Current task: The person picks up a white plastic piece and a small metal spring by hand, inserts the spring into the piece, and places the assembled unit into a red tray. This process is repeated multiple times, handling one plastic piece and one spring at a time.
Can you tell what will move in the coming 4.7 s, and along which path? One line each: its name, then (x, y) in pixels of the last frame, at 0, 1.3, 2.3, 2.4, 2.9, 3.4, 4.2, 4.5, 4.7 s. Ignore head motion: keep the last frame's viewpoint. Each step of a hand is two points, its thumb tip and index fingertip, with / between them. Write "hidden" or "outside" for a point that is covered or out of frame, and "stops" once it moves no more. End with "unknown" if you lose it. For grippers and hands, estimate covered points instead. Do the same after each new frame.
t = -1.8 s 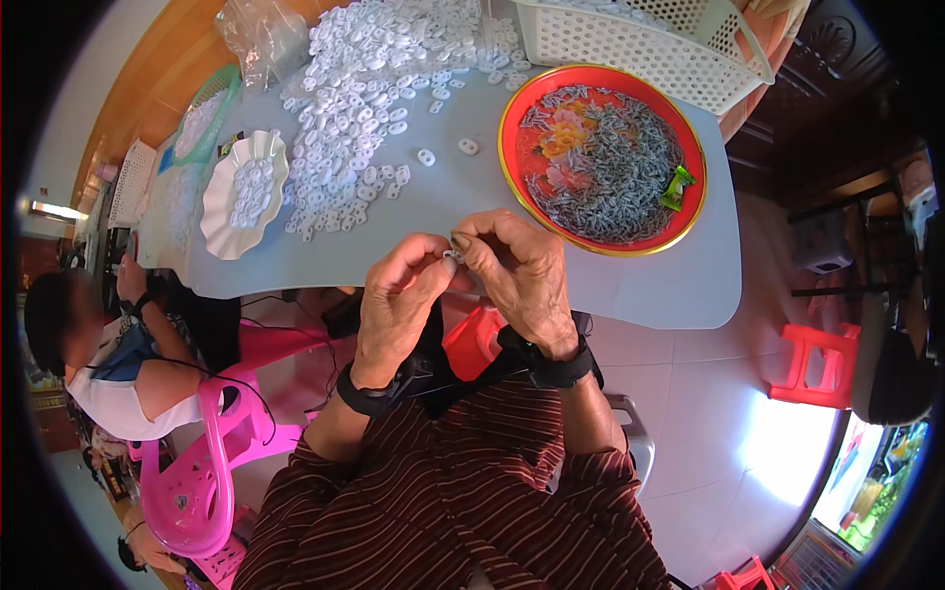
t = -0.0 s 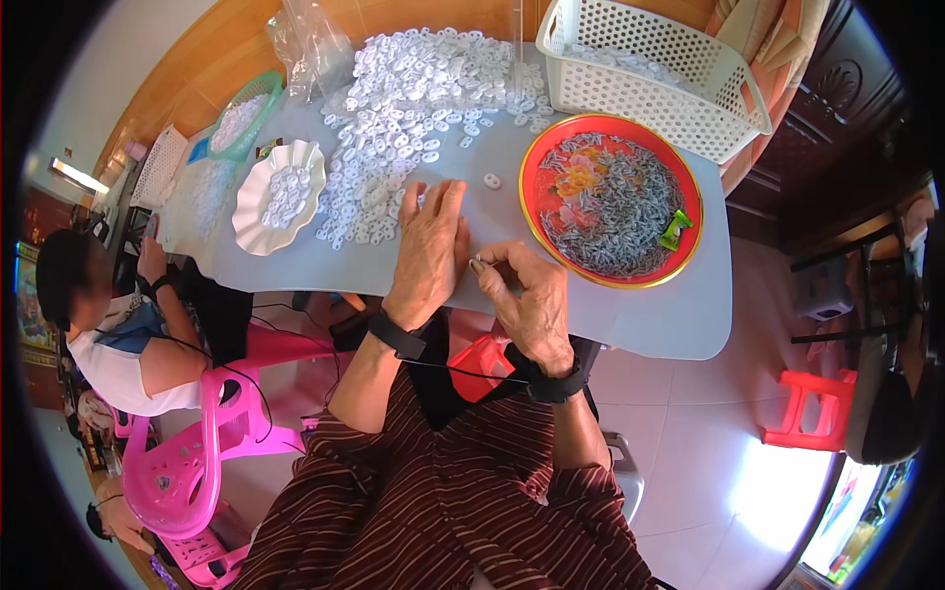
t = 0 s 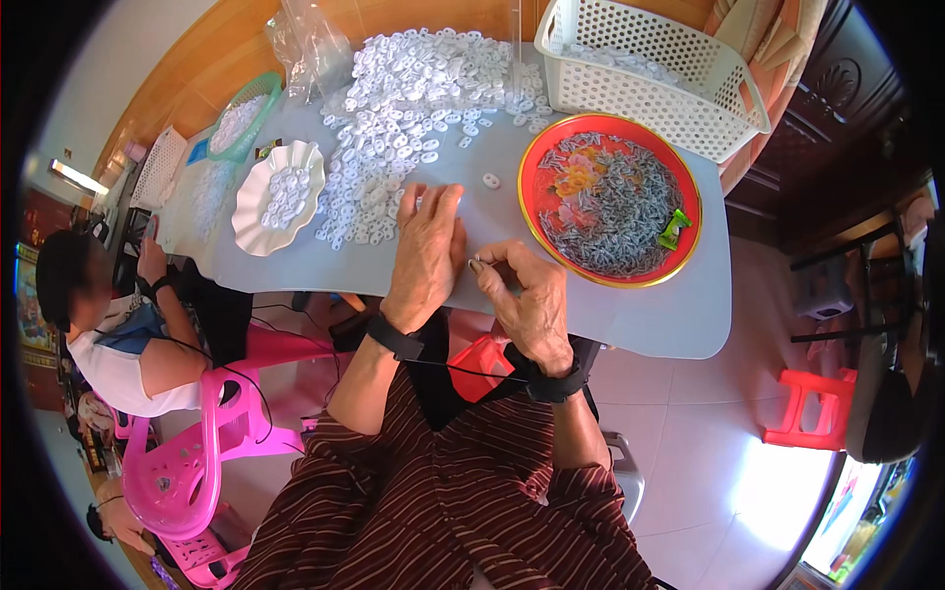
white oval plastic piece: hidden (460, 236) (479, 249) (473, 250) (476, 252) (473, 248) (468, 237) (481, 240) (485, 241)
white plastic piece with spring: (475, 264) (476, 262) (485, 258) (483, 258) (480, 260) (482, 257) (488, 256) (486, 257) (493, 252)
left hand: (453, 223)/(458, 185) (455, 232)/(461, 226) (474, 244)/(475, 234) (473, 249)/(474, 242) (469, 249)/(478, 245) (466, 243)/(474, 238) (461, 232)/(468, 222) (476, 244)/(480, 226) (476, 245)/(478, 238)
right hand: (478, 267)/(486, 261) (482, 270)/(488, 262) (488, 260)/(493, 254) (485, 263)/(492, 256) (481, 270)/(490, 263) (485, 266)/(493, 258) (493, 263)/(497, 256) (491, 261)/(494, 254) (497, 256)/(499, 251)

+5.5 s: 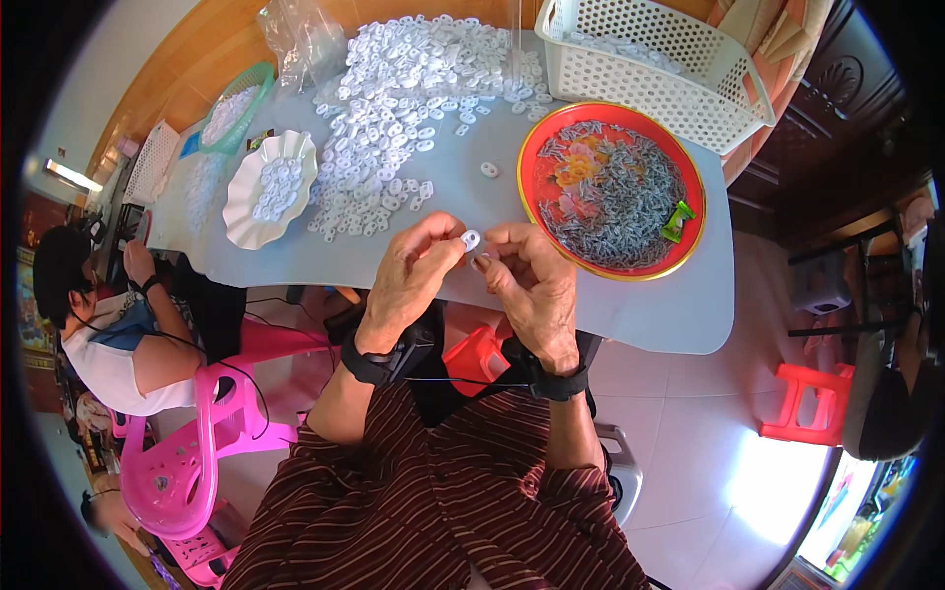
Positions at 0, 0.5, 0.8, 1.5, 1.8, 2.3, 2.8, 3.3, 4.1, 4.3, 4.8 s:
white oval plastic piece: (470, 239) (479, 248) (476, 243) (473, 258) (476, 265) (482, 252) (473, 241) (477, 245) (483, 247) (481, 253) (481, 256)
left hand: (459, 238)/(460, 246) (465, 252)/(461, 257) (461, 241)/(463, 248) (457, 252)/(459, 257) (462, 257)/(469, 261) (466, 246)/(468, 260) (462, 234)/(468, 256) (466, 236)/(469, 254) (470, 237)/(471, 255) (470, 244)/(471, 260) (468, 247)/(466, 263)
right hand: (480, 263)/(490, 241) (484, 263)/(487, 242) (476, 263)/(483, 236) (467, 280)/(478, 244) (470, 282)/(483, 251) (484, 271)/(489, 242) (485, 275)/(494, 248) stops

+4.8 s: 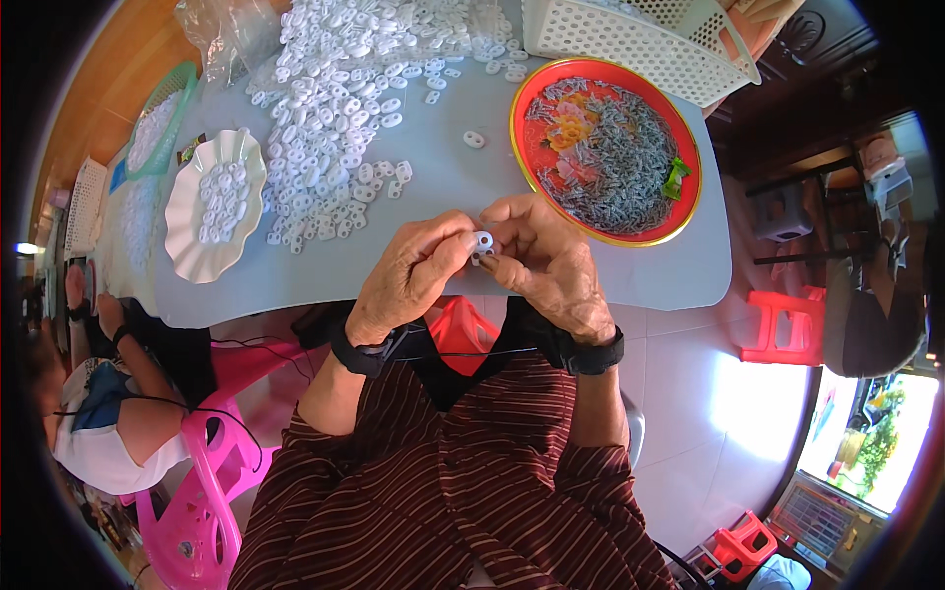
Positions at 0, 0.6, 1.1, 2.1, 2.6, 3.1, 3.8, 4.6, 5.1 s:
white oval plastic piece: (483, 240) (481, 240) (478, 241) (482, 250) (485, 250) (484, 237) (565, 36) hidden hidden
white plastic piece with spring: (481, 255) (481, 253) (479, 254) (482, 256) (485, 255) (485, 242) (566, 40) hidden hidden
small grey spring: hidden hidden hidden hidden hidden hidden hidden (441, 174) (440, 206)
left hand: (470, 234)/(463, 250) (471, 233)/(464, 249) (467, 232)/(461, 245) (471, 239)/(478, 246) (470, 243)/(478, 254) (476, 240)/(472, 255) (469, 249)/(463, 257) (410, 216)/(418, 212) (433, 213)/(442, 211)
right hand: (488, 267)/(490, 218) (484, 261)/(484, 222) (472, 270)/(481, 225) (473, 268)/(492, 243) (473, 267)/(490, 243) (487, 254)/(489, 230) (551, 45)/(555, 23) (451, 168)/(453, 168) (458, 205)/(457, 205)

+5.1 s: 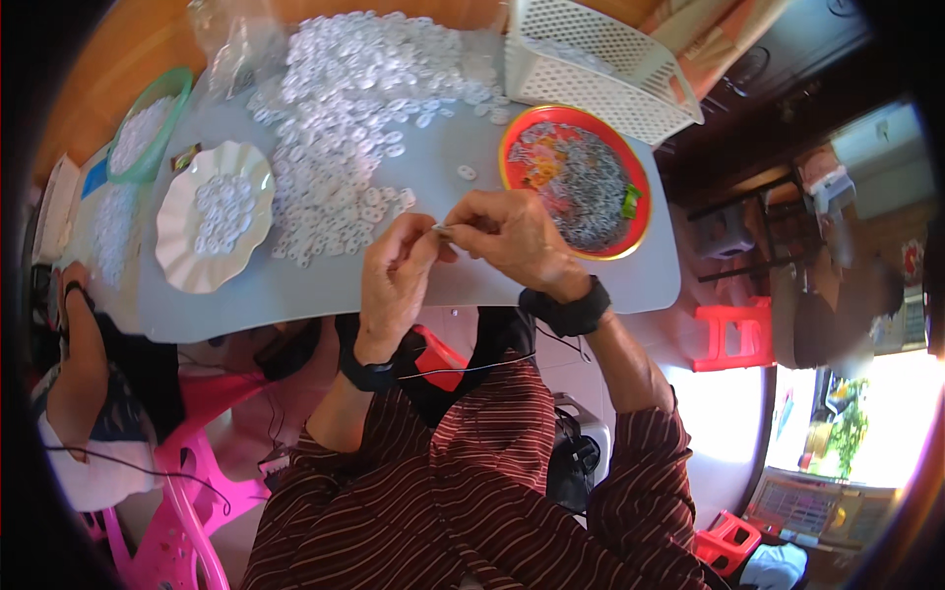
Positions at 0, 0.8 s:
small grey spring: (440, 229) (460, 250)
left hand: (435, 234)/(440, 233) (460, 257)/(458, 260)
right hand: (457, 228)/(455, 228) (573, 163)/(568, 157)

